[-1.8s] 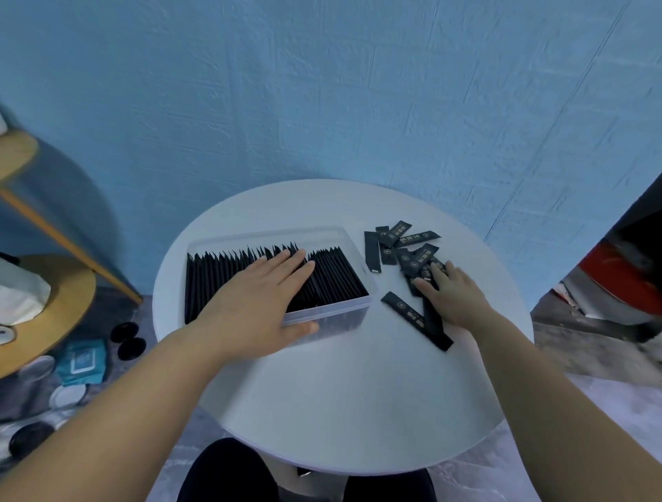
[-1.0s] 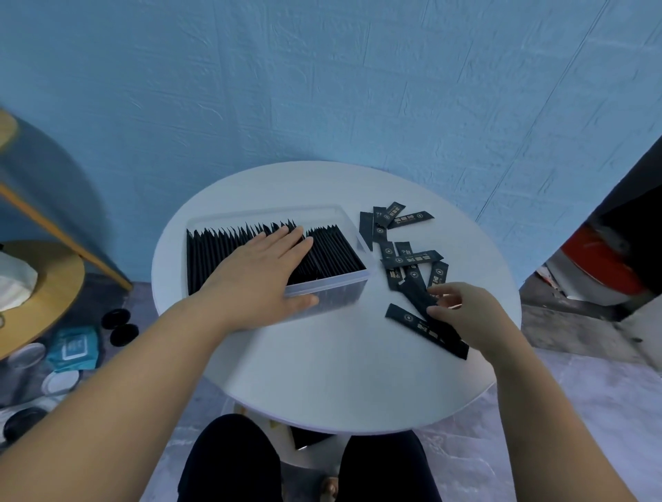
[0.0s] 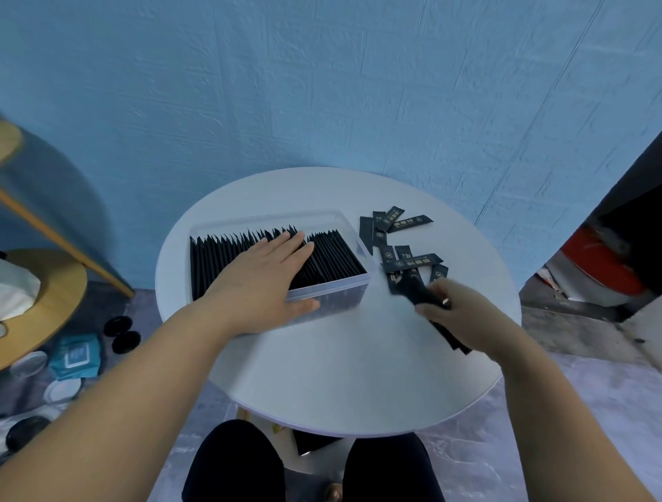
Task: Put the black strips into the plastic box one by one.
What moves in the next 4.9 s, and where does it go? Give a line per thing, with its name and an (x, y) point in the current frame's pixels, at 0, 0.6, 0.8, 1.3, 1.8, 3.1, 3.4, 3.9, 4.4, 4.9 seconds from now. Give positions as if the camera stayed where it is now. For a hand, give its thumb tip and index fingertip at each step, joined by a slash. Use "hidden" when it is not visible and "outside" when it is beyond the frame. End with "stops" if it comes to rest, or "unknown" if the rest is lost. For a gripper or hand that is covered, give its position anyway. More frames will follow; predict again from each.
thick bunch of black strips: (430, 308) (408, 269) (415, 249) (442, 290) (447, 278) (345, 246) (337, 218) (319, 229) (318, 235) (316, 243)
right hand: (416, 303)/(419, 299) (405, 267)/(409, 258) (410, 250)/(418, 259) (423, 294)/(440, 300) (434, 280)/(440, 285) (327, 256)/(322, 260) (321, 224)/(330, 217) (312, 232)/(319, 216) (329, 244)/(334, 235) (331, 263)/(331, 254)

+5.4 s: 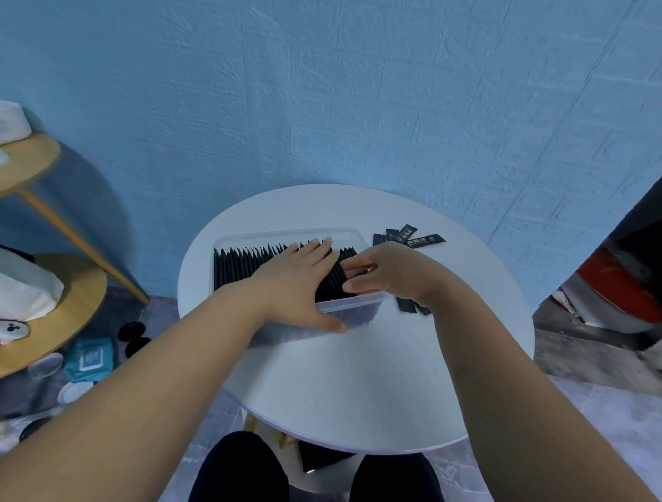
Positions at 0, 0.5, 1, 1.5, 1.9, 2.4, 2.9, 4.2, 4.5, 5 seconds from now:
small bunch of black strips: (411, 304) (411, 304) (403, 288) (406, 312) (403, 304) (420, 247) (416, 298) (429, 278) (381, 229) (352, 242)
black strip with gold print: (404, 234) (404, 234) (404, 234) (404, 234) (404, 234) (404, 234) (410, 277) hidden hidden hidden
black strip with gold logo: (394, 248) (394, 248) (394, 248) (394, 248) (394, 248) (394, 248) (385, 299) (382, 322) stops
right hand: (347, 287)/(339, 278) (345, 290)/(335, 281) (396, 281)/(411, 271) (414, 306)/(418, 289) (407, 309)/(410, 304) (412, 255)/(420, 244) (412, 301)/(422, 293) (417, 275)/(416, 273) (367, 225)/(367, 218) (340, 259)/(358, 260)

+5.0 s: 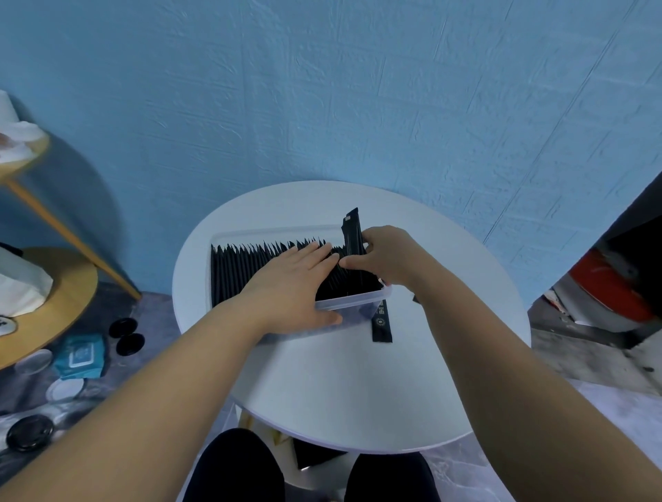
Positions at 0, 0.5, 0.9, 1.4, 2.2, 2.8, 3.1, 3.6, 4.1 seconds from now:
clear plastic box of black strips: (297, 279) (297, 279) (297, 279) (297, 279) (297, 279) (297, 279) (270, 280) stops
small bunch of black strips: (354, 240) (345, 256) (344, 264) hidden hidden hidden hidden hidden hidden
black strip with gold print: hidden (438, 273) (438, 273) (438, 273) (438, 273) (423, 279) (395, 287) (403, 277) (362, 234)
black strip with gold logo: (381, 321) (381, 321) (381, 321) (381, 321) (381, 321) (381, 321) (382, 323) (403, 305) (353, 243)
left hand: (347, 309)/(343, 243) (347, 309)/(343, 242) (348, 310)/(342, 241) (360, 317)/(350, 240) (358, 308)/(357, 244) (350, 307)/(351, 245) (336, 309)/(334, 244) stops
right hand: (339, 257)/(358, 258) (346, 264)/(350, 263) (349, 271)/(348, 260) (353, 278)/(355, 273) (421, 250)/(422, 246) (407, 285)/(409, 276) (362, 295)/(389, 294) (386, 288)/(398, 298) (364, 252)/(365, 257)

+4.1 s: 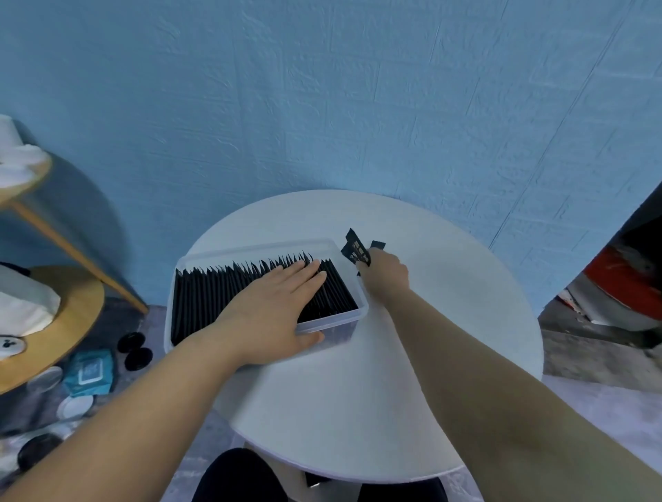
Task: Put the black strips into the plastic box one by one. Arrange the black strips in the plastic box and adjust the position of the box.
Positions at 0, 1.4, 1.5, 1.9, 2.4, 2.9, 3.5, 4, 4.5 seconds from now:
black strip with gold print: (358, 250) (414, 291) (407, 295) (388, 316) (341, 246) (306, 282) hidden hidden hidden
black strip with gold logo: (353, 255) (415, 279) (408, 284) (391, 307) (350, 231) (323, 270) hidden hidden hidden
plain black strip: (374, 250) (415, 282) (408, 287) (390, 310) (349, 232) (320, 273) hidden hidden hidden
left hand: (330, 325)/(330, 259) (329, 327)/(329, 259) (329, 327)/(329, 259) (329, 326)/(329, 259) (331, 328)/(329, 259) (330, 327)/(329, 258) (340, 335)/(333, 254) (355, 317)/(338, 258) (357, 325)/(345, 256)
right hand: (365, 263)/(366, 268) (408, 288)/(414, 279) (403, 298)/(409, 285) (403, 319)/(402, 297) (356, 238)/(350, 219) (340, 281)/(339, 275) (343, 288)/(335, 269) (347, 292)/(344, 274) (352, 280)/(340, 288)

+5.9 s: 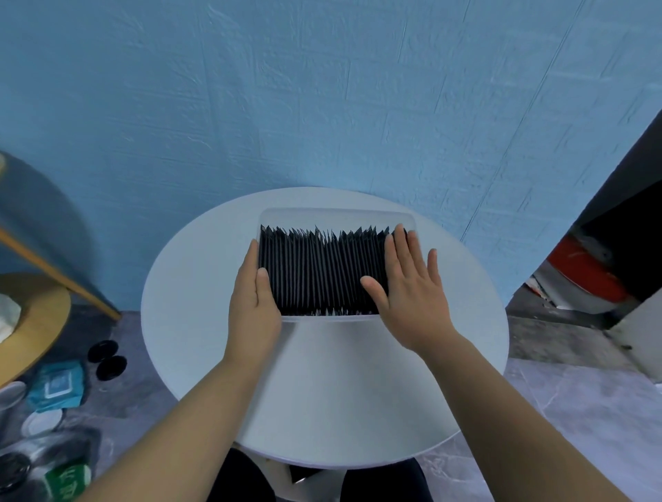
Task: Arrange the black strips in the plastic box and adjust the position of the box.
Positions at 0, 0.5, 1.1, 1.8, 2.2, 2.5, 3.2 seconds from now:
clear plastic box of black strips: (336, 266) (338, 266) (338, 260) (348, 223) (343, 187) (343, 183) (342, 191)
left hand: (260, 269)/(253, 238) (260, 270)/(254, 239) (304, 286)/(279, 237) (318, 239)/(298, 216) (319, 202)/(305, 183) (318, 196)/(305, 179) (313, 214)/(308, 197)
right hand: (369, 277)/(393, 231) (389, 264)/(416, 233) (391, 308)/(405, 272) (390, 247)/(401, 231) (379, 208)/(390, 201) (375, 205)/(387, 197) (375, 219)/(384, 215)

